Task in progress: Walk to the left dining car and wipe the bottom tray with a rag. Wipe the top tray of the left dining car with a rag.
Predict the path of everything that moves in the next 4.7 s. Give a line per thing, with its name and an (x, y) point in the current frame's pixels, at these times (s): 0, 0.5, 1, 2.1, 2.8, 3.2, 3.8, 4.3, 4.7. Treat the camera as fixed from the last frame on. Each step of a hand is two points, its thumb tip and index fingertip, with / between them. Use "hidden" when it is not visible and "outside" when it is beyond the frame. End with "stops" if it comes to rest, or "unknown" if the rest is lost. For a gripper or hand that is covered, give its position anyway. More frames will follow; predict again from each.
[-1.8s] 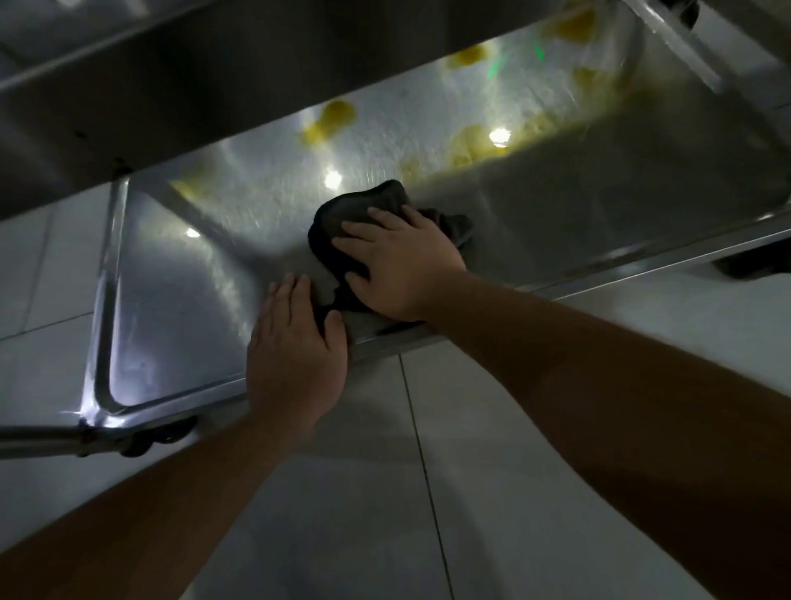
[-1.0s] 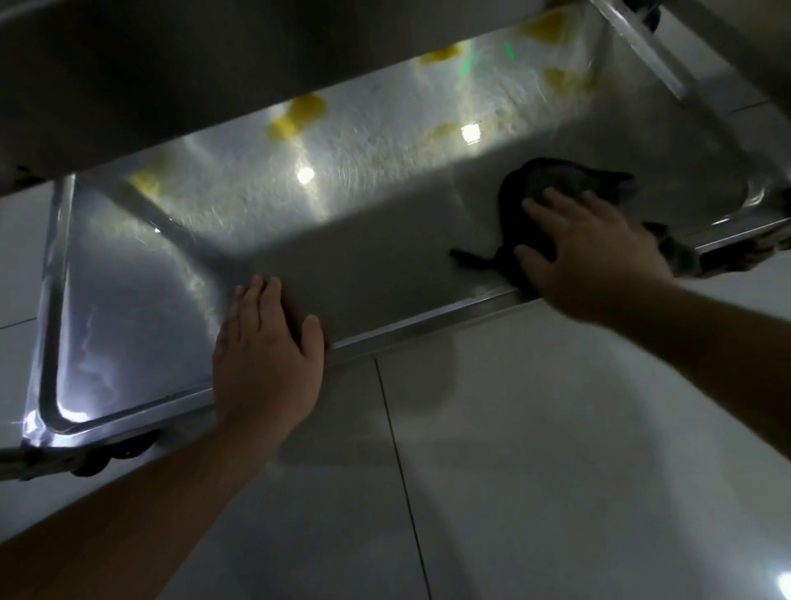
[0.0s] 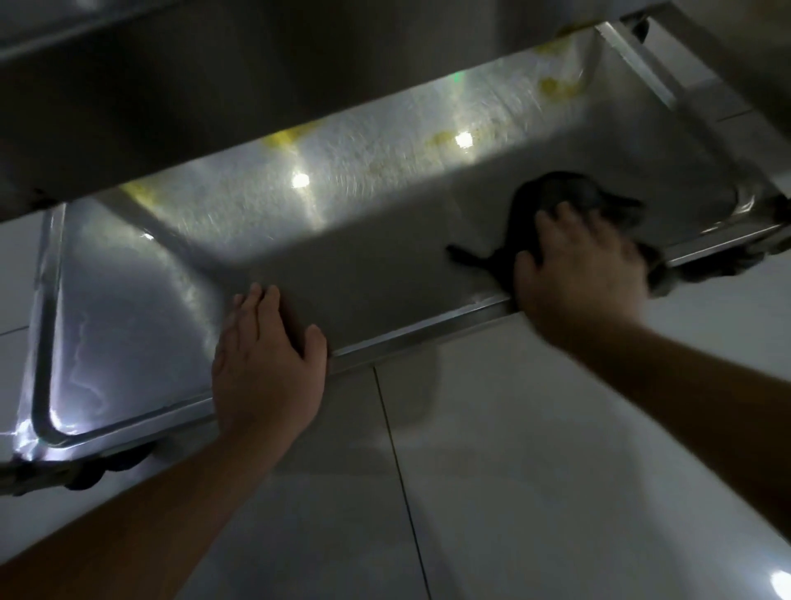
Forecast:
black cleaning rag: (571, 233) (563, 251) (394, 328) (351, 331) hidden hidden hidden hidden hidden
left hand: (308, 326)/(265, 287) (306, 321)/(265, 283) (231, 339)/(220, 303) (106, 398)/(106, 362) unknown
right hand: (520, 252)/(543, 214) (533, 289)/(546, 251) (377, 375)/(370, 327) (367, 388)/(322, 343) unknown

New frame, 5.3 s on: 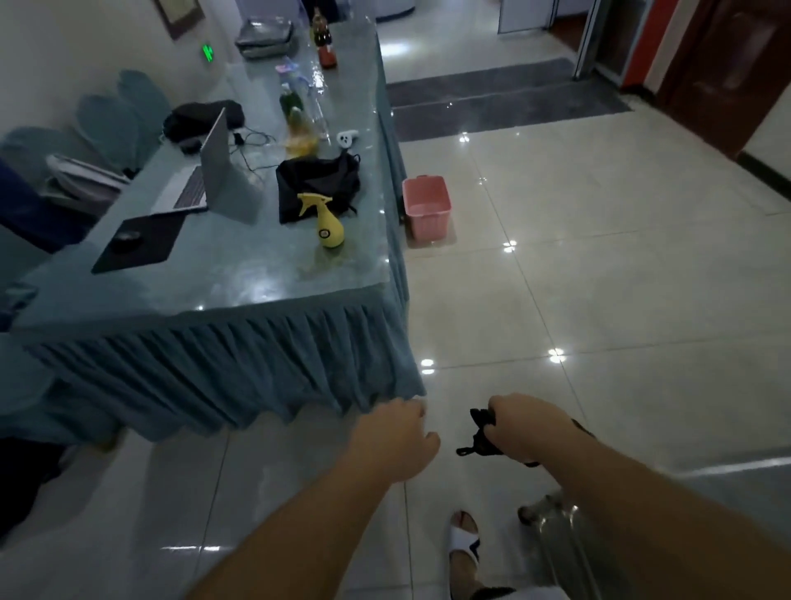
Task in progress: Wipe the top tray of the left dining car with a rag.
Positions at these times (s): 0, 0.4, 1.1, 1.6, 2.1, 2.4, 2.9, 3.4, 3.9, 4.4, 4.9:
black cleaning rag: (492, 434) (513, 294) (629, 250) (781, 263) outside outside outside (787, 334) (734, 411) (733, 466) (766, 488)
left hand: (434, 431)/(420, 416) (466, 282)/(454, 273) (588, 211)/(585, 210) (749, 205)/(748, 206) outside outside outside outside (773, 392)/(780, 406) (754, 454)/(766, 469) (761, 458)/(770, 471)
right hand: (488, 424)/(498, 422) (512, 286)/(521, 288) (630, 245)/(637, 253) outside outside outside outside outside/(781, 337) (741, 414)/(729, 414) (741, 472)/(731, 469) (790, 498)/(778, 495)

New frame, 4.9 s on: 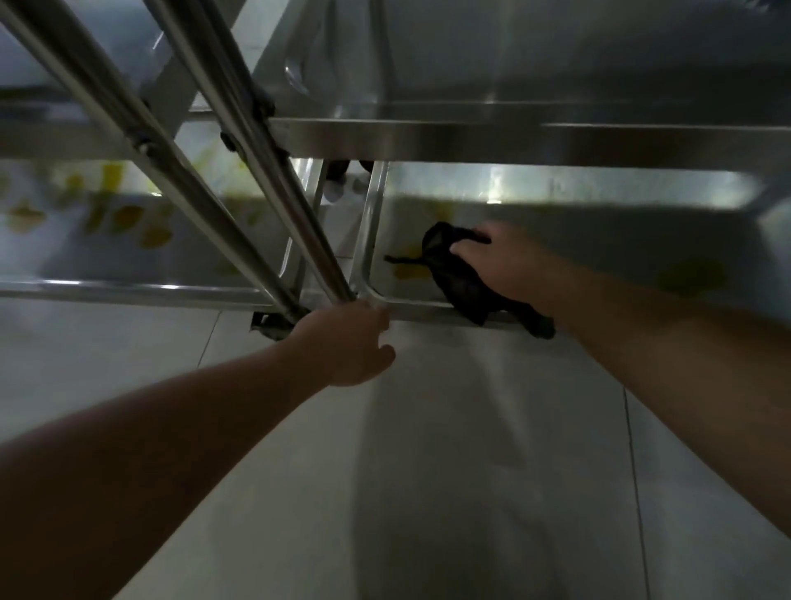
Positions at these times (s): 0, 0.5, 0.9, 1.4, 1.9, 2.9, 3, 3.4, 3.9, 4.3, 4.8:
black cleaning rag: (470, 275) (383, 258) (467, 268) (386, 250) (412, 191) (387, 250) (392, 261) (473, 255) (600, 182) (417, 256) (480, 290)
left hand: (392, 344)/(381, 324) (353, 278)/(344, 265) (353, 253)/(348, 267) (347, 254)/(349, 266) (350, 263)/(344, 265) (349, 261)/(347, 270) (351, 259)/(348, 270) (348, 261)/(345, 275) (347, 259)/(346, 268) (346, 257)/(347, 270) (346, 256)/(355, 269)
right hand: (450, 241)/(458, 257) (349, 259)/(348, 240) (446, 279)/(454, 254) (360, 265)/(353, 241) (374, 194)/(383, 173) (346, 276)/(336, 259) (365, 284)/(354, 264) (440, 272)/(438, 243) (561, 177)/(587, 170) (391, 277)/(385, 246) (463, 322)/(450, 285)

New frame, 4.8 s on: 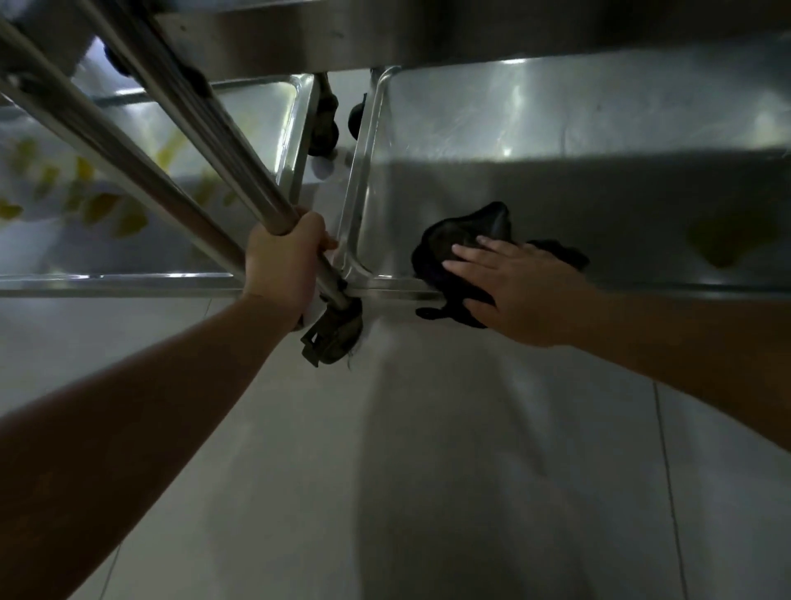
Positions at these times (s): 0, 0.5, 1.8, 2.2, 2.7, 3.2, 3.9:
black cleaning rag: (480, 260) (522, 259) outside outside outside outside (648, 148)
left hand: (319, 226)/(329, 241) (437, 357)/(438, 348) (570, 242)/(550, 207) (581, 239)/(549, 205) (583, 246)/(553, 206) stops
right hand: (462, 297)/(446, 256) (503, 295)/(482, 255) outside outside outside (760, 205)/(755, 168) (612, 161)/(608, 135)

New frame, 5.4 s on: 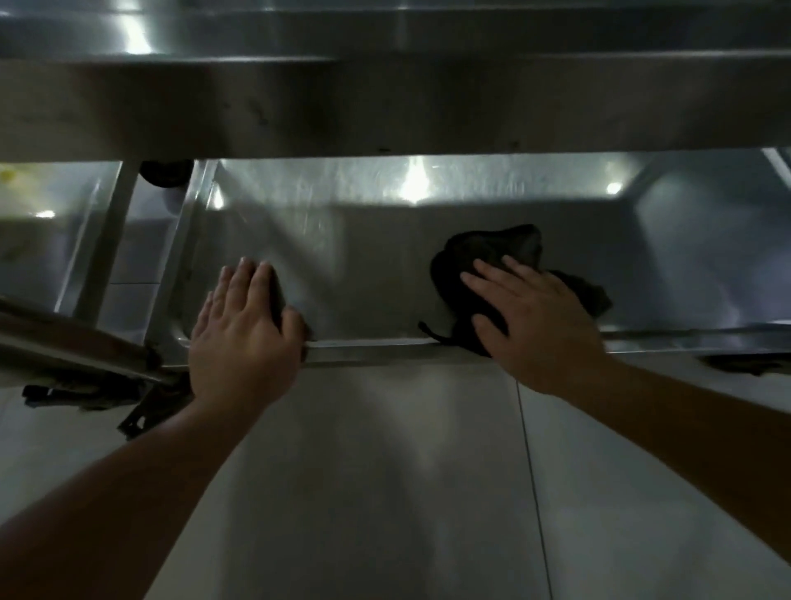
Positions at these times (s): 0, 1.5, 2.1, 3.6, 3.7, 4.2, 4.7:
black cleaning rag: (501, 287) (419, 374) outside hidden hidden hidden hidden
left hand: (287, 302)/(255, 259) (288, 299)/(261, 255) outside/(225, 523) unknown
right hand: (474, 316)/(464, 278) (394, 416)/(399, 386) outside unknown

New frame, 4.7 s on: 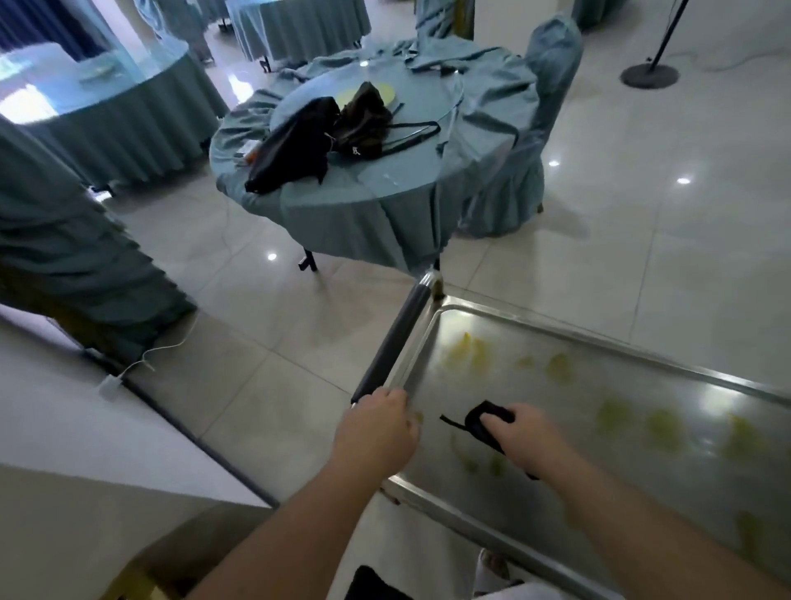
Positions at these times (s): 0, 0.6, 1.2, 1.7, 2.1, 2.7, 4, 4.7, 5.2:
black cleaning rag: (492, 427) (450, 376) (394, 455) (462, 316) (458, 401) (516, 341) (565, 432) (631, 368) (473, 321)
left hand: (413, 413)/(405, 402) (426, 322)/(430, 306) (433, 317)/(429, 290) (431, 314)/(428, 289) (432, 315)/(430, 291) (435, 319)/(430, 291) (443, 323)/(431, 293) (441, 324)/(432, 293) (435, 319)/(430, 293)
right hand: (484, 415)/(498, 437) (451, 362)/(452, 376) (360, 473)/(373, 443) (435, 325)/(447, 307) (433, 410)/(444, 385) (493, 342)/(503, 328) (538, 444)/(545, 418) (603, 365)/(615, 349) (449, 323)/(462, 306)

